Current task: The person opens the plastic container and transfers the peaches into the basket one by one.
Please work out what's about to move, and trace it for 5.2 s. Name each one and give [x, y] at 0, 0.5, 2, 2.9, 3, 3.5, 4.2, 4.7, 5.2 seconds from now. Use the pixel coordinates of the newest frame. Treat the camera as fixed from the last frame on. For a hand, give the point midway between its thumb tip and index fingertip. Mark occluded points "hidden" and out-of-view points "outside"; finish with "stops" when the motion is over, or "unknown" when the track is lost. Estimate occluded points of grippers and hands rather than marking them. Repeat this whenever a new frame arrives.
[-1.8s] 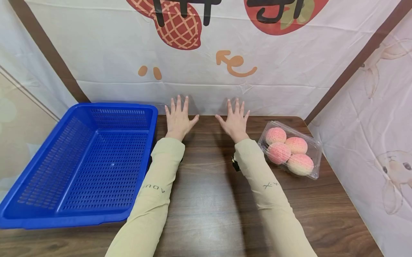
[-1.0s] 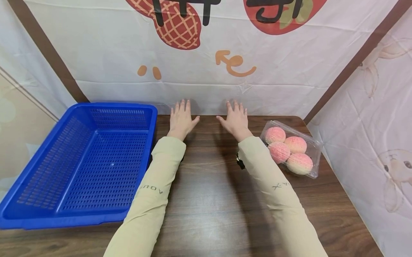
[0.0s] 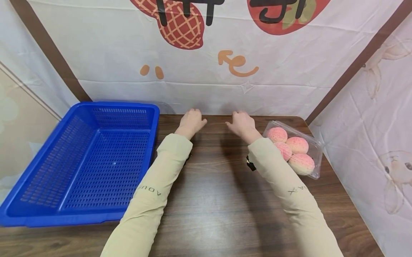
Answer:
left hand: [194, 117] [201, 123] [215, 126] [220, 127] [220, 127] [223, 128] [228, 128] [232, 129] [236, 131]
right hand: [221, 119] [226, 123] [245, 123] [256, 124] [258, 125] [265, 126] [274, 130] [281, 134] [289, 136]

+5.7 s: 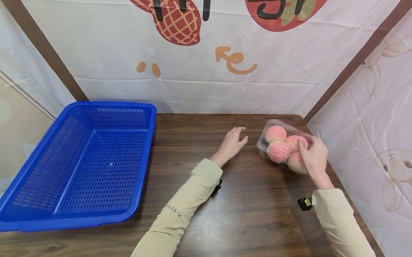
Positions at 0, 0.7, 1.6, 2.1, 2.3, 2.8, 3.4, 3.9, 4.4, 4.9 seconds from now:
clear plastic clamshell container: [290, 147] [290, 147] [290, 147] [289, 147] [289, 147] [288, 147] [281, 144] [272, 142] [266, 141] [262, 141]
left hand: [238, 132] [243, 133] [249, 137] [251, 137] [252, 138] [251, 140] [244, 138] [236, 136] [230, 135] [226, 136]
right hand: [294, 138] [305, 142] [313, 150] [312, 151] [312, 151] [308, 150] [300, 146] [290, 142] [284, 141] [279, 140]

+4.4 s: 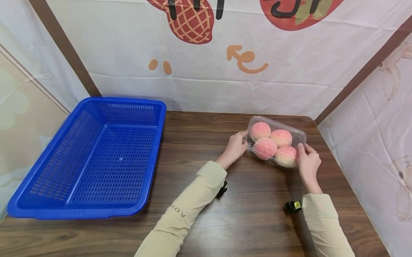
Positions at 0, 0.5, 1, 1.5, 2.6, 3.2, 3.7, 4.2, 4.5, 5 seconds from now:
clear plastic clamshell container: [276, 142] [271, 142] [267, 142] [264, 142] [256, 144] [253, 145] [248, 146] [245, 147] [242, 147] [238, 147]
left hand: [238, 135] [234, 136] [230, 137] [227, 139] [220, 143] [216, 146] [212, 148] [208, 150] [205, 151] [202, 151]
right hand: [294, 143] [289, 142] [285, 142] [281, 142] [274, 142] [270, 142] [266, 143] [262, 142] [260, 142] [257, 142]

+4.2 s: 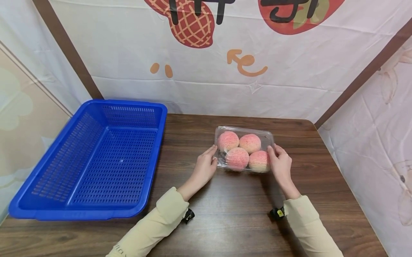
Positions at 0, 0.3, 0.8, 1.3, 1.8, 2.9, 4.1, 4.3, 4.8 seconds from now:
clear plastic clamshell container: [245, 149] [242, 150] [239, 149] [235, 150] stops
left hand: [208, 152] [206, 153] [202, 153] [198, 154] stops
right hand: [262, 145] [260, 145] [257, 145] [253, 145] [251, 144] [254, 146] [257, 155] [257, 157] [257, 162]

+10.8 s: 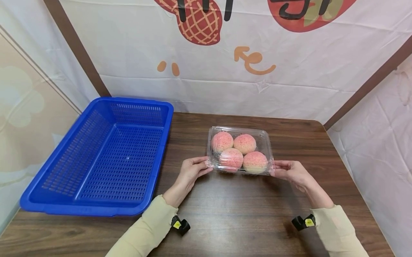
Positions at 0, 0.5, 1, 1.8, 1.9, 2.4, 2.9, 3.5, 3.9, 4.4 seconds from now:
clear plastic clamshell container: [239, 151] [239, 151] [239, 146] [239, 141] stops
left hand: [200, 161] [201, 162] [201, 162] [201, 161] [201, 160] [199, 157] [201, 156] [209, 155] [213, 154] [220, 156]
right hand: [263, 167] [263, 168] [262, 167] [263, 166] [262, 165] [262, 161] stops

